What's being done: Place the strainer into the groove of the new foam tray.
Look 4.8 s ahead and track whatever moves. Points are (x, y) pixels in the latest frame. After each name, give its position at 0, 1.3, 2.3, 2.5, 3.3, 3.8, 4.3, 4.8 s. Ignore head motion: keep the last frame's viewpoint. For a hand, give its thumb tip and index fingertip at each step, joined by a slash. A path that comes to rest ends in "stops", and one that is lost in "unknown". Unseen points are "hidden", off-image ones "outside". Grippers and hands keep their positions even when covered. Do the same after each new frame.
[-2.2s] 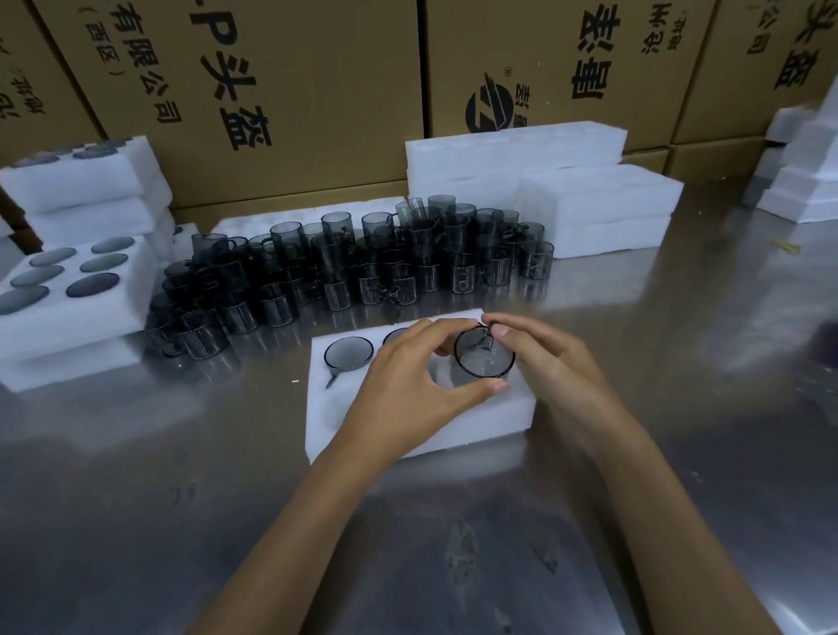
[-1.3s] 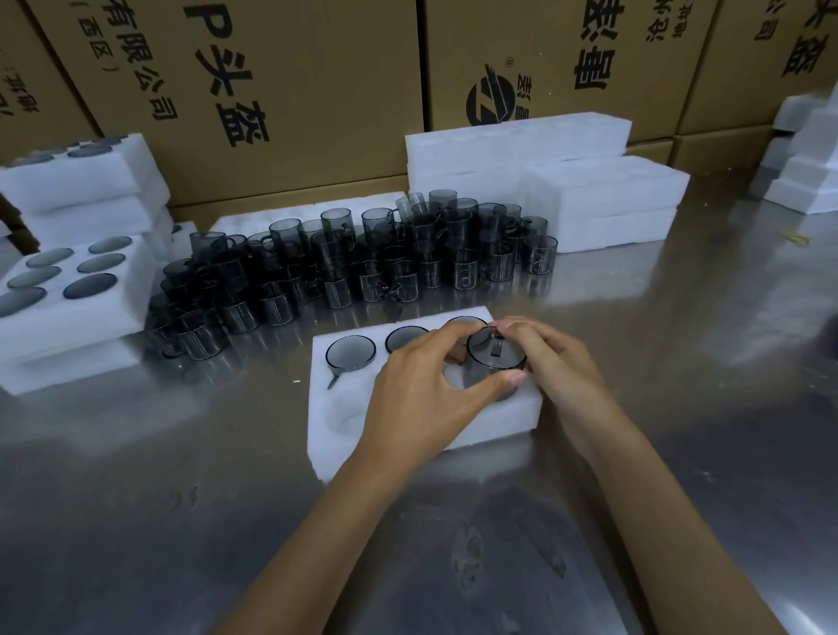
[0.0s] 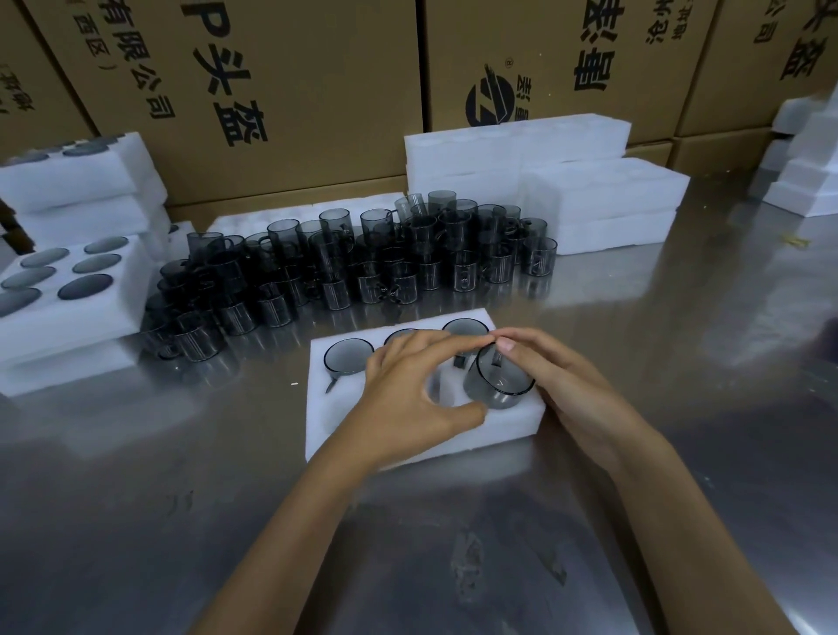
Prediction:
smoky glass cup with handle: (371, 289) (371, 289) hidden hidden (428, 277) (430, 315) (422, 376) (428, 378)
left hand: (484, 403)/(498, 338) (479, 358)/(486, 355) (396, 287)/(396, 266) (398, 293)/(399, 266) (462, 287)/(418, 253) (430, 348)/(415, 292) (455, 417)/(403, 369) (451, 419)/(413, 372)
right hand: (497, 345)/(486, 336) (494, 351)/(478, 347) (522, 316)/(508, 320) (518, 313)/(500, 321) (450, 322)/(460, 273) (467, 316)/(464, 299) (437, 348)/(429, 344) (440, 352)/(433, 343)

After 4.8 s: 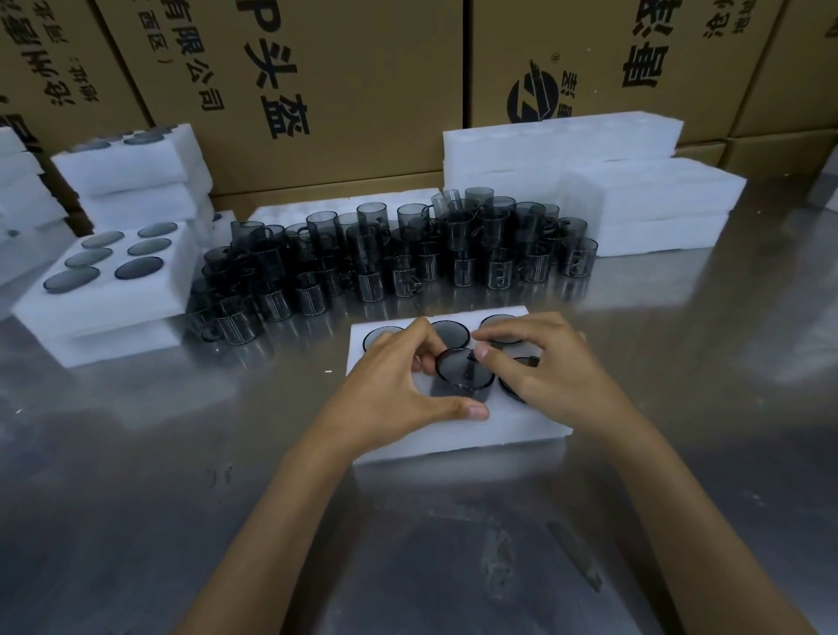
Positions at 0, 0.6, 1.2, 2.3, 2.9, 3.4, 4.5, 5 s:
smoky glass cup with handle: (463, 373) (461, 382) (460, 387) stops
smoky glass cup with handle: (371, 285) (371, 285) (371, 285) hidden (346, 264) (387, 305) (387, 374) (388, 379)
left hand: (488, 415)/(449, 366) (456, 399)/(452, 333) (454, 406)/(448, 342) (348, 277)/(337, 252) (362, 258)/(357, 257) (400, 336)/(373, 266) (404, 409)/(383, 350) (409, 416)/(388, 362)
right hand: (477, 348)/(469, 338) (472, 361)/(474, 330) (489, 340)/(494, 311) (528, 302)/(515, 305) (530, 299)/(517, 298) (405, 310)/(406, 285) (407, 349)/(414, 366) (403, 361)/(394, 358)

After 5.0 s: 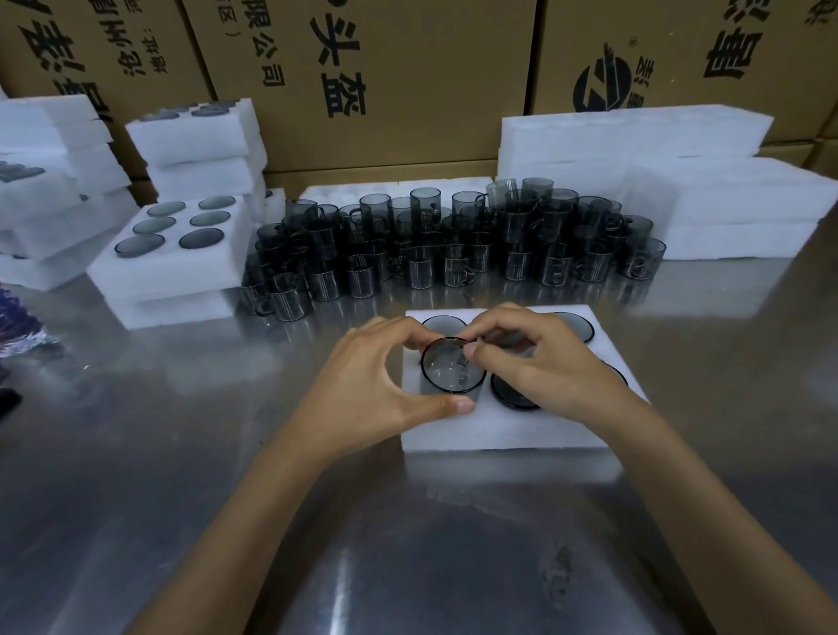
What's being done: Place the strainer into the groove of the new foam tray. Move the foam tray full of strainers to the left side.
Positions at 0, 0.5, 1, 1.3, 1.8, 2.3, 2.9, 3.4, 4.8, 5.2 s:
smoky glass cup with handle: (613, 376) (613, 376) hidden hidden hidden hidden (476, 213) (204, 162) (218, 164) (218, 164)
smoky glass cup with handle: (516, 390) (516, 390) (516, 390) (516, 390) (516, 390) (516, 390) (414, 252) (191, 179) (203, 179) (203, 179)
smoky glass cup with handle: (452, 369) (450, 372) (450, 377) (450, 379) (448, 386) (447, 386) (349, 291) (170, 203) (182, 196) (182, 196)
white six-slot foam tray: (519, 381) (519, 381) (519, 381) (519, 381) (519, 381) (516, 380) (413, 253) (157, 209) (180, 203) (180, 203)
left hand: (477, 409)/(454, 352) (468, 412)/(448, 359) (442, 359)/(431, 311) (439, 368)/(429, 322) (440, 385)/(428, 331) (432, 380)/(443, 364) (342, 294)/(329, 251) (172, 197)/(111, 259) (257, 233)/(200, 225) (546, 329)/(559, 326)
right hand: (465, 352)/(457, 348) (461, 348)/(457, 355) (470, 352)/(453, 349) (472, 360)/(473, 302) (465, 370)/(469, 316) (476, 347)/(490, 300) (598, 284)/(569, 307) (593, 307)/(569, 324) (575, 324)/(555, 338) (596, 326)/(584, 317)

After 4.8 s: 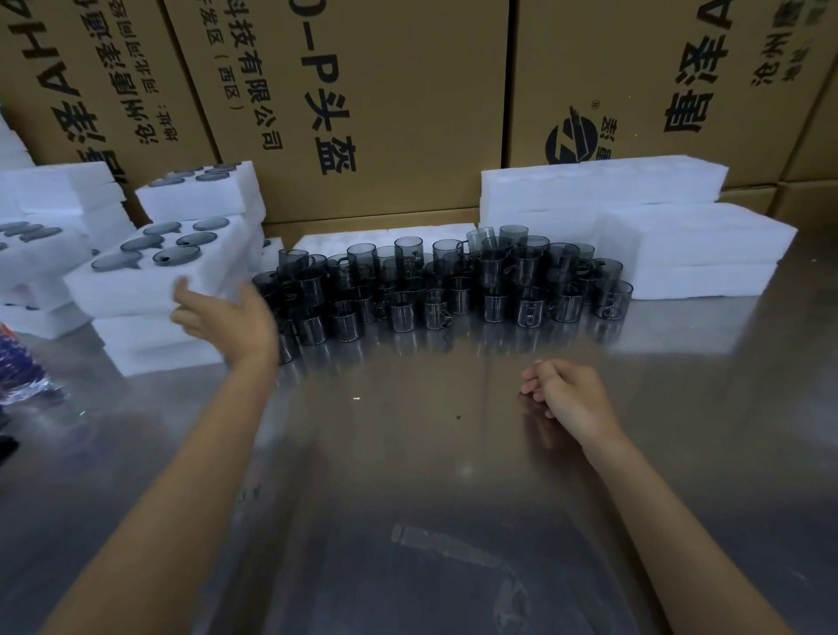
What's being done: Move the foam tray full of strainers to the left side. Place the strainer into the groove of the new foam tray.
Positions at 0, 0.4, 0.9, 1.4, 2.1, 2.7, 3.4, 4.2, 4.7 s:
white six-slot foam tray: (694, 233) (694, 233) (694, 233) (726, 216) (521, 398) (503, 382) (513, 410) (497, 424) (497, 424)
smoky glass cup with handle: hidden hidden hidden hidden hidden (520, 272) (469, 307) (443, 365) (446, 379)
left hand: (245, 287)/(193, 281) (518, 370)/(530, 367) (504, 337)/(517, 347) (501, 334)/(518, 340) (434, 345)/(424, 328) (421, 342)/(422, 325) (436, 350)/(438, 332) (451, 381)/(442, 342) (455, 396)/(443, 360)
right hand: (543, 366)/(524, 379) (564, 367)/(551, 359) (639, 271)/(652, 224) (642, 250)/(625, 219) (421, 423)/(416, 423) (520, 279)/(519, 250) (497, 324)/(482, 317) (457, 372)/(449, 349) (457, 386)/(453, 351)

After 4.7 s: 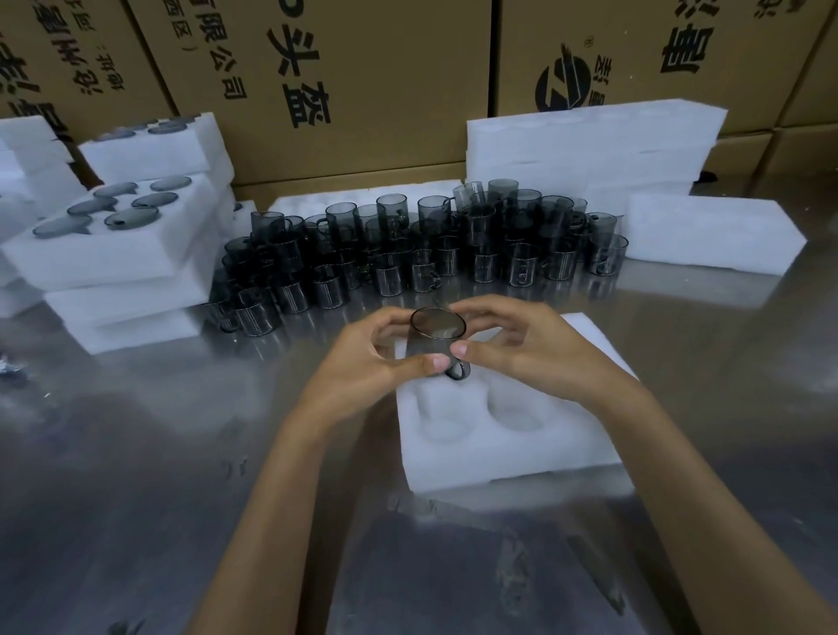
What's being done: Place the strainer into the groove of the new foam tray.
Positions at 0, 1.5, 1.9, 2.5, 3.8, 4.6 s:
smoky glass cup with handle: (437, 342) (412, 336) stops
smoky glass cup with handle: (482, 228) (482, 228) (476, 226) (470, 215) (465, 321) (473, 316)
left hand: (448, 359)/(434, 322) (405, 335)/(408, 314) (389, 326)/(395, 309) (395, 329)/(399, 309) (461, 336)/(445, 299) (469, 334)/(455, 285)
right hand: (450, 348)/(444, 312) (478, 296)/(474, 270) (487, 241)/(484, 206) (465, 236)/(491, 219) (484, 330)/(467, 297) (500, 307)/(484, 295)

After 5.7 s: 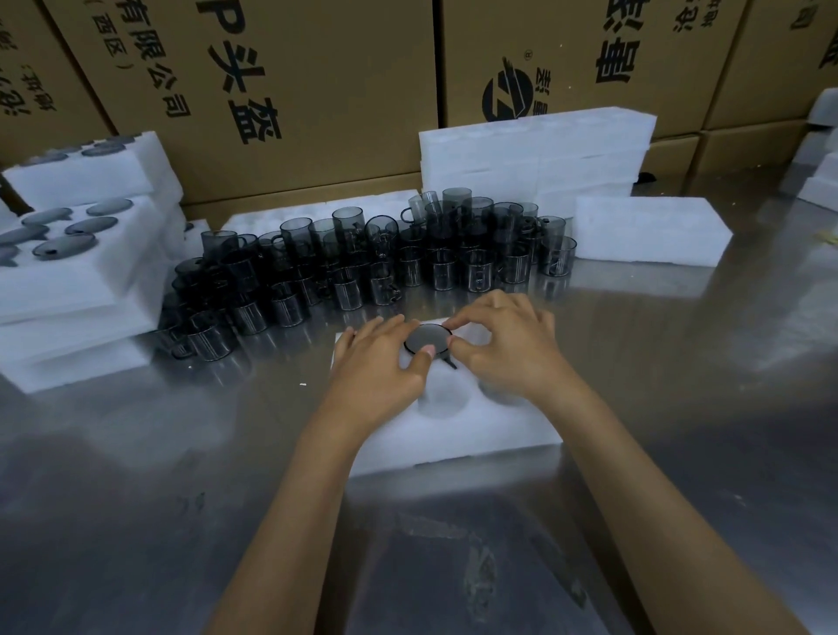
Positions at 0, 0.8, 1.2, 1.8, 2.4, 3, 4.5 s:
white six-slot foam tray: (448, 397) (424, 415) (380, 400) (374, 397) stops
smoky glass cup with handle: (428, 343) (403, 355) (371, 347) stops
smoky glass cup with handle: (479, 275) (479, 275) (479, 275) (482, 286) (477, 299) (490, 308) (426, 320)
left hand: (427, 344)/(419, 315) (383, 349)/(400, 334) (345, 346)/(357, 325) (339, 346)/(351, 321) (339, 345)/(353, 323) (360, 323)/(376, 300) (423, 326)/(414, 305)
right hand: (446, 333)/(442, 321) (433, 340)/(424, 339) (462, 297)/(445, 278) (482, 294)/(484, 272) (480, 316)/(486, 298) (475, 332)/(509, 276) (429, 346)/(429, 302)

